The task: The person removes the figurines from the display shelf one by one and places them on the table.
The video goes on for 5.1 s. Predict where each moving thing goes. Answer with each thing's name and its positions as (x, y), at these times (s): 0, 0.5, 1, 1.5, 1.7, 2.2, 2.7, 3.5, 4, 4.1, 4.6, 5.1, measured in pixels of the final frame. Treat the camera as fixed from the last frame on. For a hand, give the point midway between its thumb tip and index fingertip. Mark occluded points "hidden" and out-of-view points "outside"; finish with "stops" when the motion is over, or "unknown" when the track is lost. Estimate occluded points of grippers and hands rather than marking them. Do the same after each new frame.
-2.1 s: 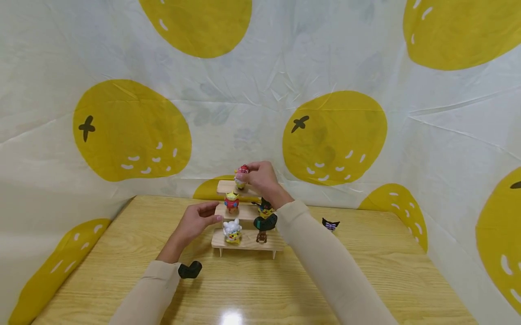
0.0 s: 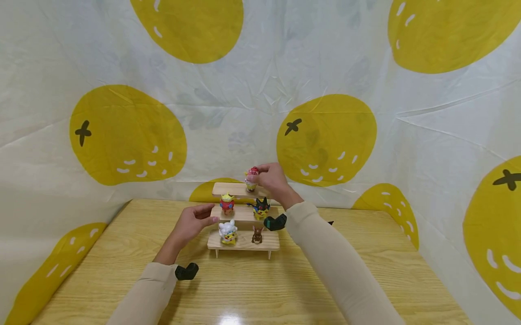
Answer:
pink and red figurine: (252, 179) (255, 179) (257, 178) (259, 178) (261, 178) (264, 178) (268, 178) (274, 178) (278, 178) (279, 178) (285, 179) (290, 180)
right hand: (252, 176) (255, 176) (257, 177) (260, 175) (261, 175) (265, 176) (269, 176) (275, 175) (279, 175) (281, 175) (286, 176) (292, 177)

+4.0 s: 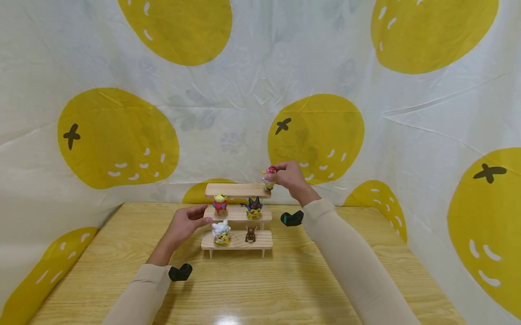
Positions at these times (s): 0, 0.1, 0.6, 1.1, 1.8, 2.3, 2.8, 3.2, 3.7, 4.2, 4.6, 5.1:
pink and red figurine: (269, 178) (271, 178) (277, 178) (282, 179) (289, 180) (294, 180) (298, 182) (299, 183) (301, 185) (302, 187) stops
right hand: (271, 175) (272, 175) (278, 175) (284, 176) (291, 177) (295, 178) (300, 180) (301, 180) (303, 183) (303, 185) stops

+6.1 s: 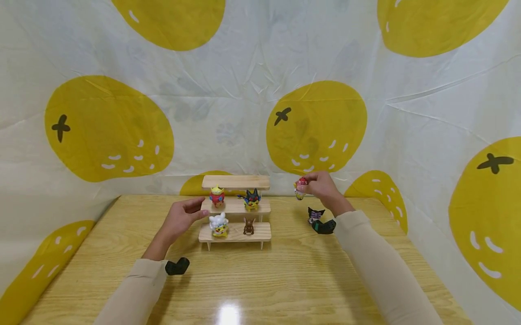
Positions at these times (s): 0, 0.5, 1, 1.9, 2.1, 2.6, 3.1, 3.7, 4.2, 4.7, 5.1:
pink and red figurine: (301, 188) (301, 190) (301, 192) (300, 195) (300, 196) (300, 199) (299, 201) stops
right hand: (303, 185) (303, 187) (302, 190) (302, 193) (302, 193) (301, 196) (301, 198) stops

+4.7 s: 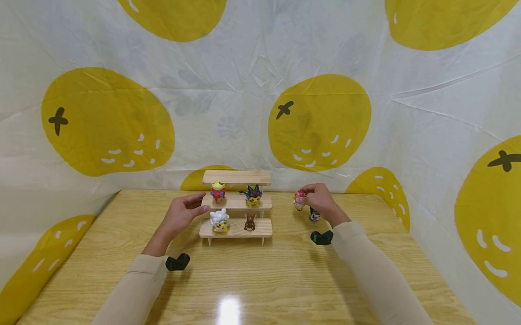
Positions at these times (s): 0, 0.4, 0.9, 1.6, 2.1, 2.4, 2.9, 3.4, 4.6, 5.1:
pink and red figurine: (300, 200) (299, 200) (297, 201) (296, 204) (296, 205) stops
right hand: (302, 198) (302, 197) (300, 198) (299, 200) (299, 202) (298, 202) stops

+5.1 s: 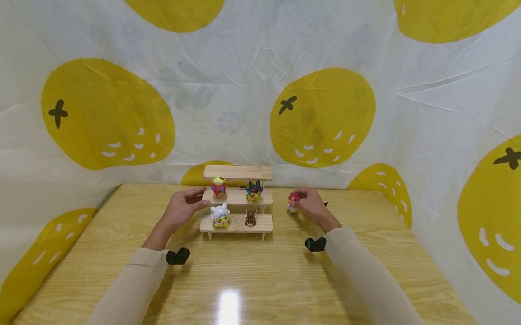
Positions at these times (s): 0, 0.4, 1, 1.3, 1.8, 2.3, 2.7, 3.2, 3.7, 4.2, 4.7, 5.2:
Pikachu figurine with dark blue hood: (254, 191) (254, 191) (254, 191) (254, 191) (254, 191) (254, 191) (254, 191) (254, 191) (258, 192) (265, 194) (274, 196) (280, 199)
right hand: (296, 200) (296, 200) (298, 193) (299, 188) (287, 191) (271, 190) (259, 189) (256, 190) (260, 192) (267, 195) (277, 198) (283, 201)

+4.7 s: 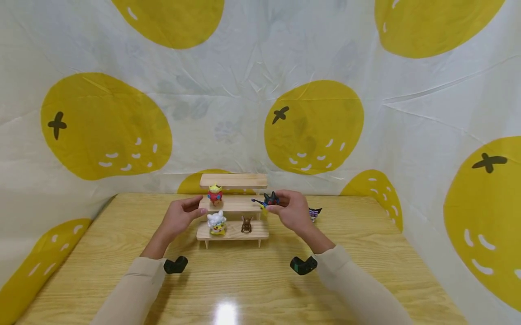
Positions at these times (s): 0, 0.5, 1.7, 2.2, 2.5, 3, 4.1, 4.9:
Pikachu figurine with dark blue hood: (269, 202) (275, 204) (293, 210) (299, 212) (303, 214) (307, 216) (310, 217) (312, 219)
right hand: (272, 203) (279, 206) (297, 210) (303, 213) (306, 215) (310, 217) (316, 220) (320, 220)

